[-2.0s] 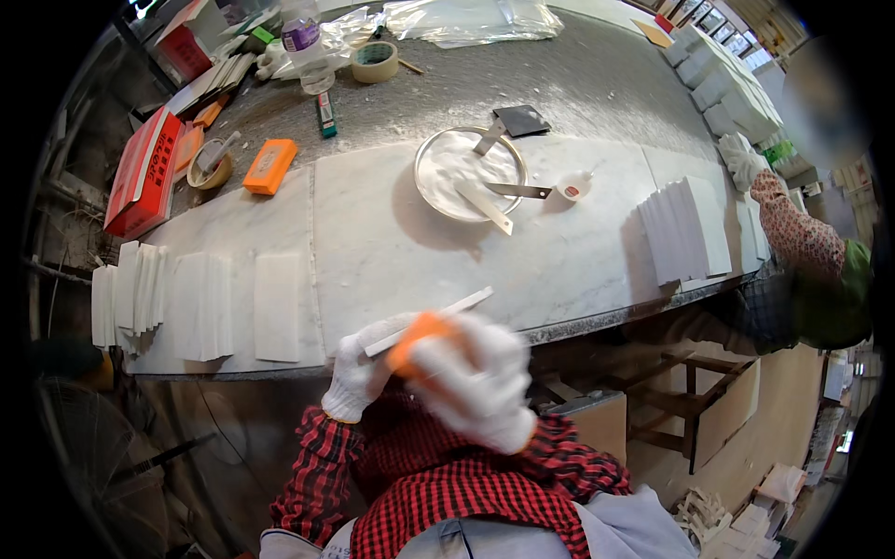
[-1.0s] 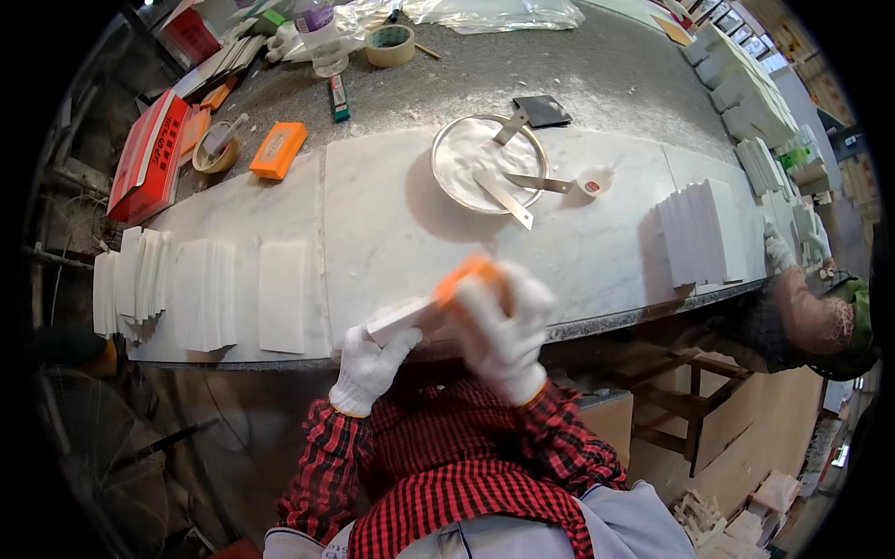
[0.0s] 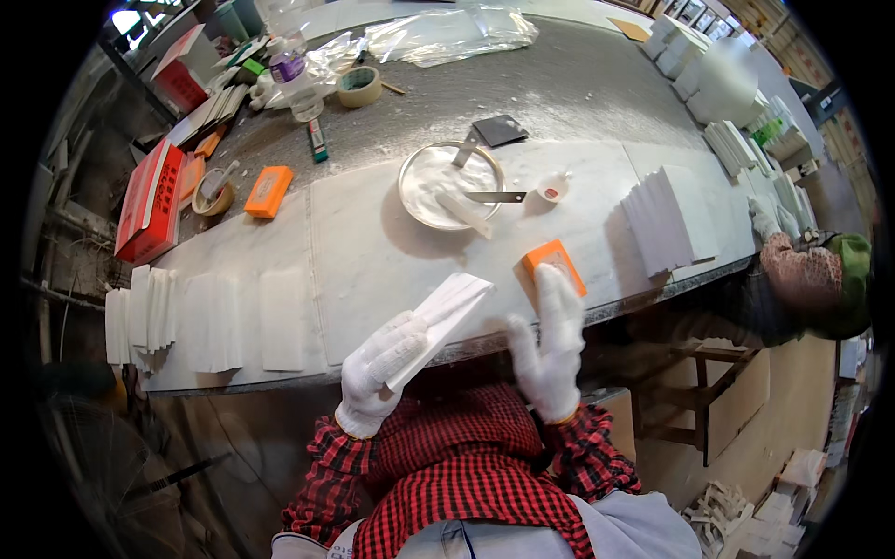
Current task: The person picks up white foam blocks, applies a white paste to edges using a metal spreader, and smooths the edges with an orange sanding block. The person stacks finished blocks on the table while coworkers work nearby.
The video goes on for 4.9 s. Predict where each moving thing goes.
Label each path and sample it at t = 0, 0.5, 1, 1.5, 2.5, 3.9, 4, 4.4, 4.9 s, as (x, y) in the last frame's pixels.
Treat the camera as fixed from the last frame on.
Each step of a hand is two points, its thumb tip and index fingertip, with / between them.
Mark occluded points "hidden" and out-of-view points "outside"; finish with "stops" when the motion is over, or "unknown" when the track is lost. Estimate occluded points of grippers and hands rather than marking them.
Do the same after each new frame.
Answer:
white rectangular block: (439, 324) (511, 312) (764, 284) (679, 204) hidden hidden hidden hidden hidden
white rectangular block: (284, 320) (284, 320) (284, 320) (284, 320) (294, 337) (355, 341) (357, 342) (365, 341) (403, 329)
left hand: (419, 356)/(421, 337) (487, 364)/(505, 345) (401, 359)/(413, 345) (294, 323)/(268, 300) (299, 334)/(280, 313) (360, 366)/(339, 331) (364, 369)/(340, 332) (387, 374)/(353, 334) (401, 381)/(376, 337)
right hand: (507, 316)/(544, 266) (526, 352)/(516, 319) (773, 294)/(774, 277) (687, 211)/(690, 206) (626, 340)/(620, 330) (407, 406)/(408, 348) (408, 405)/(410, 346) (412, 394)/(427, 325) (429, 373)/(410, 333)

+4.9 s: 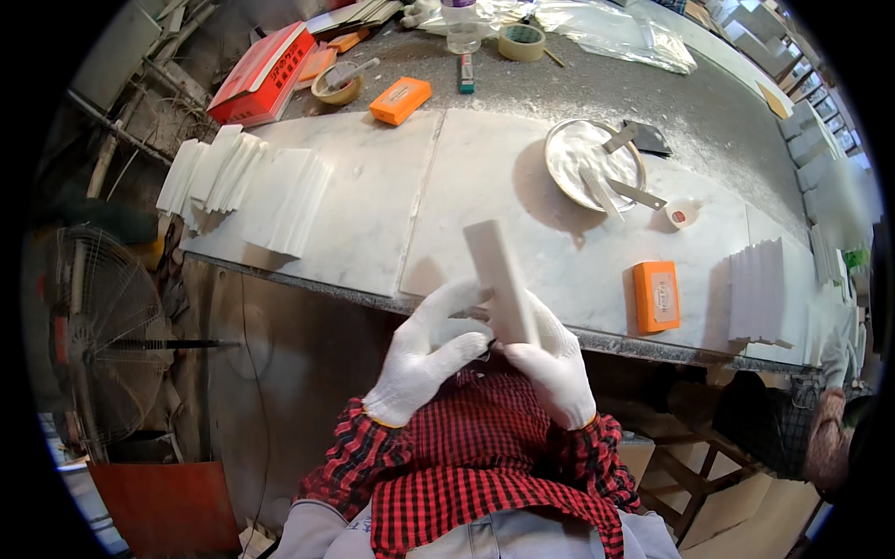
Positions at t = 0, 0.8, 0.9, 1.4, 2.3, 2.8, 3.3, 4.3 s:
white rectangular block: (501, 284) (520, 313) (542, 304) (788, 281) hidden hidden hidden hidden
white rectangular block: (278, 200) (278, 200) (278, 200) (277, 192) (484, 289) (464, 293) (472, 288) (520, 261)
left hand: (476, 337)/(466, 281) (275, 227)/(251, 203) (276, 232)/(251, 207) (277, 228)/(247, 204) (461, 343)/(434, 274) (400, 283)/(438, 268) (397, 293)/(425, 269) (510, 267)/(507, 212)
right hand: (510, 341)/(503, 292) (583, 334)/(500, 312) (581, 361)/(541, 317) (786, 329)/(808, 316) (527, 291)/(503, 273) (499, 290)/(494, 278) (460, 338)/(466, 289) (552, 282)/(553, 252)

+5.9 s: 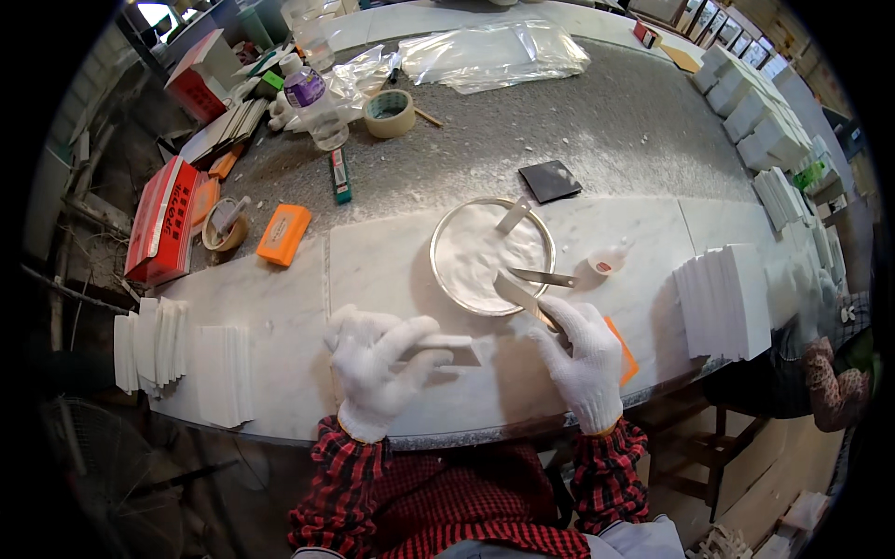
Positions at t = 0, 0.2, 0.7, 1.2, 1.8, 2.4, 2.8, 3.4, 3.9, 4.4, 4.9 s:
white rectangular block: (436, 349) (446, 342) (458, 341) (455, 338) (455, 340) (456, 339) (457, 339) (456, 339) (457, 339) (457, 342) (452, 351)
metal spreader blade: (523, 298) (529, 289) (515, 292) (524, 297) (522, 299) (520, 301) (524, 292) (521, 299) (530, 288) (507, 313) (522, 291)
left hand: (445, 356)/(430, 330) (445, 329)/(437, 309) (469, 324)/(452, 314) (462, 325)/(446, 309) (463, 325)/(446, 309) (464, 326)/(446, 310) (465, 325)/(447, 311) (466, 324)/(447, 310) (465, 325)/(447, 310) (463, 323)/(450, 310) (452, 333)/(442, 316)
right hand: (550, 323)/(548, 300) (556, 311)/(556, 291) (544, 302)/(536, 289) (561, 298)/(546, 291) (557, 304)/(547, 291) (557, 307)/(550, 292) (560, 301)/(553, 286) (560, 306)/(550, 292) (574, 303)/(567, 289) (557, 312)/(548, 297) (553, 300)/(550, 282)

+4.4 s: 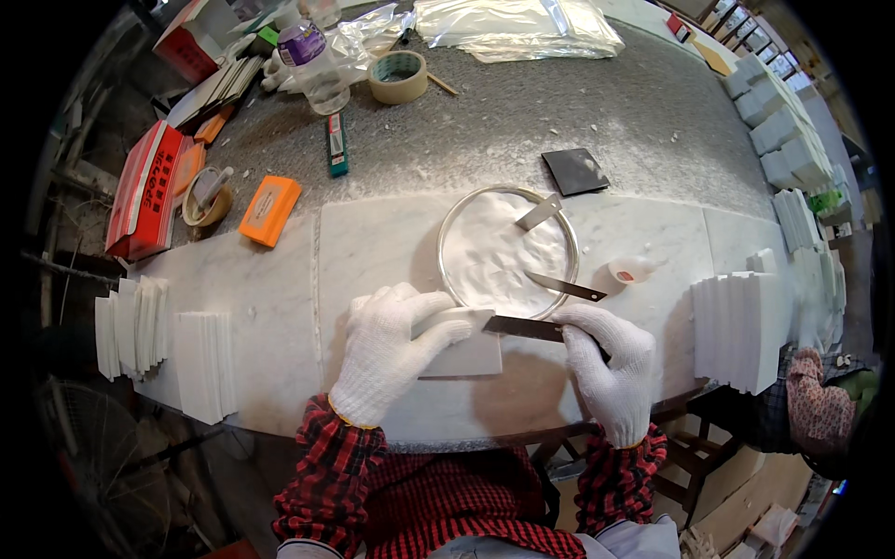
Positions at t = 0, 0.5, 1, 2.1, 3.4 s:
white rectangular block: (459, 348) (452, 358) (433, 402) (444, 401) (443, 402)
metal spreader blade: (520, 327) (538, 300) (543, 305) stops
small glue bottle: (629, 271) (629, 271) (632, 260) (527, 419) (532, 415)
left hand: (467, 329)/(453, 310) (454, 340)/(443, 317) (442, 391)/(430, 366) (454, 399)/(437, 374) (455, 400)/(436, 376)
right hand: (575, 329)/(567, 311) (571, 313)/(569, 292) (626, 276)/(638, 254) (537, 422)/(527, 410) (540, 413)/(535, 412)

